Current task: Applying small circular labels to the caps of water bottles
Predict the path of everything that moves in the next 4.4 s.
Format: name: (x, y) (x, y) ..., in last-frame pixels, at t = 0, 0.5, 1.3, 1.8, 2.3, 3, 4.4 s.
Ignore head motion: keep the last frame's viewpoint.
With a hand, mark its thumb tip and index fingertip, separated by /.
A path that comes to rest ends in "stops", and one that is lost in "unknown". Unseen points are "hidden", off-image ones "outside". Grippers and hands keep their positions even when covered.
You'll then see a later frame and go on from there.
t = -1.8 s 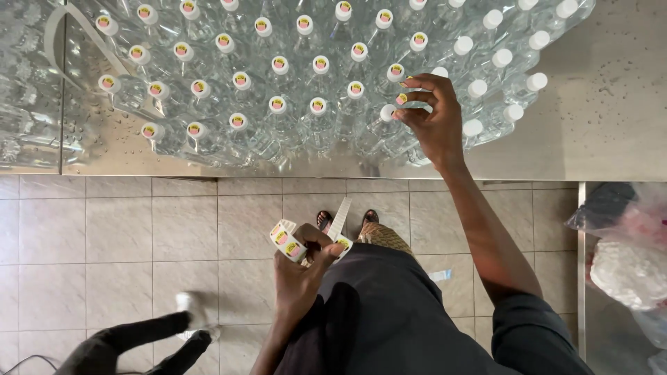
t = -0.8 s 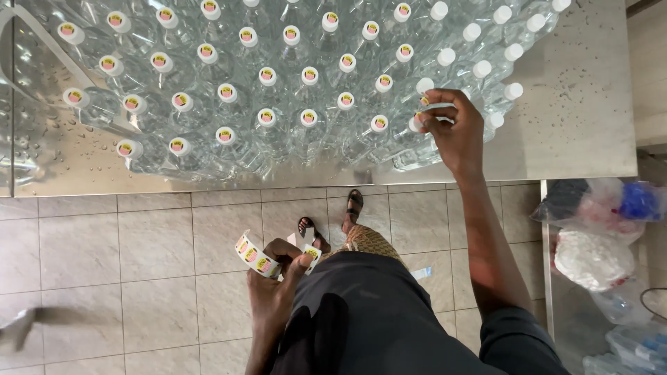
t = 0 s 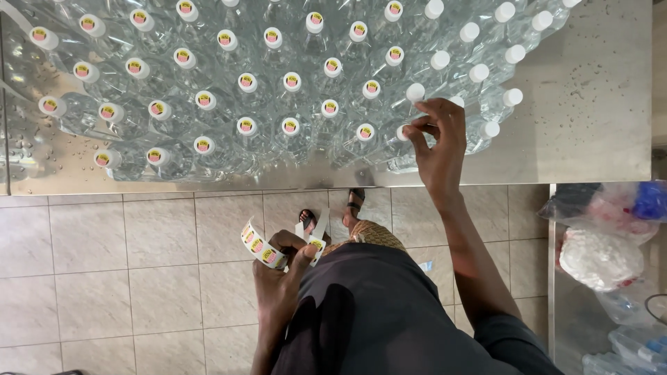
strip of round labels: (267, 252) (263, 251) (260, 241) (267, 233) (251, 239) (248, 234) (228, 291)
round pink and yellow sticker: (414, 98) (415, 90) (416, 85) stops
left hand: (314, 244)/(305, 258) (308, 241)/(301, 254) (303, 230)/(297, 241) (315, 223)/(307, 232) (298, 232)/(298, 236) (282, 244)/(279, 256) (283, 281)/(271, 259)
right hand: (409, 123)/(416, 105) (419, 88)/(425, 67) (446, 56)/(445, 59) (440, 52)/(444, 47) (365, 53)/(348, 37) (313, 217)/(304, 204) (284, 275)/(283, 251)

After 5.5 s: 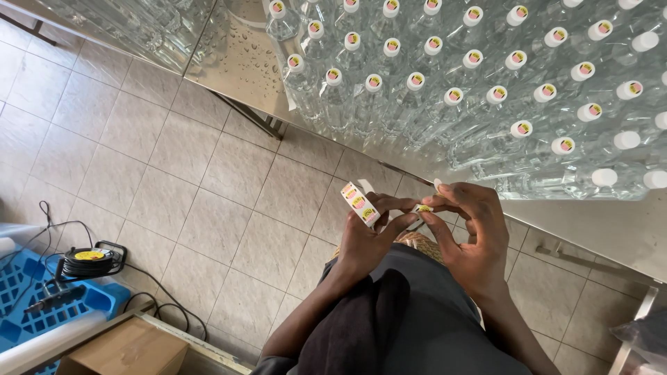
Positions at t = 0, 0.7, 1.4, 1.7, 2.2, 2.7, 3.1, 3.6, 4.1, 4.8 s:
strip of round labels: (364, 207) (370, 202) (488, 172) (489, 191) (475, 194) (466, 177) (458, 179) (442, 180) (440, 177) (438, 184)
round pink and yellow sticker: hidden hidden hidden outside (666, 30) (659, 33) (652, 36) (645, 39) stops
round pink and yellow sticker: hidden hidden hidden outside (651, 29) (659, 22) (666, 16) outside outside outside
round pink and yellow sticker: hidden (466, 172) (612, 131) outside outside hidden hidden hidden hidden hidden
left hand: (416, 218)/(413, 201) (429, 227)/(419, 204) (538, 198)/(522, 193) (532, 199)/(515, 212) (516, 193)/(501, 212) (514, 178)/(504, 187) (506, 178)/(498, 188) (482, 180)/(472, 197) (478, 176)/(467, 192) (474, 184)/(467, 199)
right hand: (429, 210)/(444, 179) (436, 221)/(466, 181) (574, 182)/(608, 141) outside (661, 29)/outside (644, 34)/(652, 14) (630, 28)/outside outside outside outside

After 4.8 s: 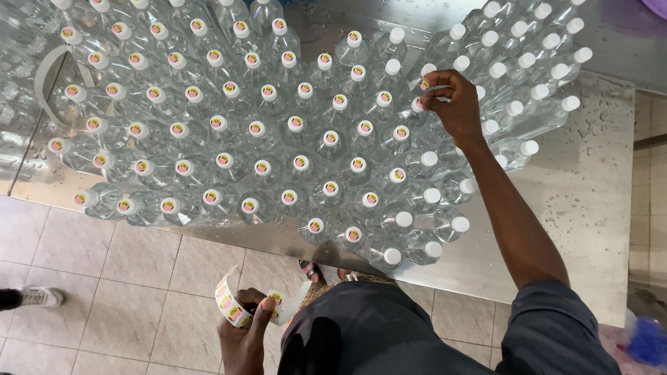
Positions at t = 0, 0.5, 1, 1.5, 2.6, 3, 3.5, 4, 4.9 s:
strip of round labels: (232, 306) (236, 303) (236, 301) (236, 305) (229, 314) (226, 318) (228, 312) (220, 301) (205, 316)
round pink and yellow sticker: (425, 84) (423, 82) (421, 79) (419, 76) (393, 66) (393, 66) (393, 66) hidden hidden
left hand: (269, 297)/(270, 310) (273, 294)/(272, 308) (274, 291)/(273, 305) (272, 293)/(272, 308) (264, 301)/(266, 313) (260, 304)/(264, 316) (264, 297)/(265, 311) (266, 286)/(259, 301) (265, 311)/(255, 307)
right hand: (421, 102)/(427, 81) (422, 99)/(423, 82) (419, 95)/(421, 85) (428, 76)/(429, 58) (400, 36)/(402, 33) (400, 32)/(397, 33) (396, 29)/(396, 29) (306, 268)/(296, 254) (256, 306)/(254, 298)

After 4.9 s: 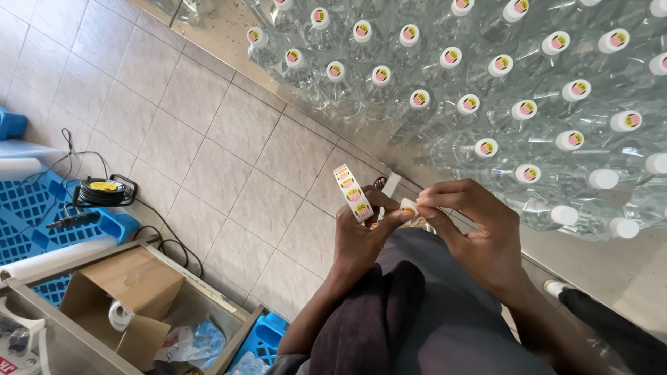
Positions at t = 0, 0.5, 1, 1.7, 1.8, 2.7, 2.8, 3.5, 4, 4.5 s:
strip of round labels: (354, 196) (349, 202) (353, 201) (358, 204) (359, 207) (414, 207) (420, 209) (412, 206) (405, 205) (399, 204)
round pink and yellow sticker: hidden hidden hidden hidden hidden hidden hidden (585, 219) (571, 215) (576, 215)
round pink and yellow sticker: hidden hidden hidden hidden hidden (492, 227) (502, 225) (598, 204) (612, 193) (625, 182)
left hand: (412, 216)/(398, 208) (408, 226)/(402, 187) (415, 223)/(398, 216) (424, 235)/(419, 204) (422, 234)/(421, 212) (480, 261)/(468, 221) (489, 248)/(484, 221) (468, 226)/(446, 230) (458, 223)/(436, 228) (452, 222)/(432, 227)
right hand: (415, 207)/(418, 198) (420, 219)/(428, 196) (421, 224)/(437, 196) (428, 229)/(453, 186) (432, 228)/(455, 190) (485, 243)/(521, 197) (493, 246)/(530, 199) (587, 220)/(612, 185) (572, 215)/(580, 194) (619, 185)/(657, 168)

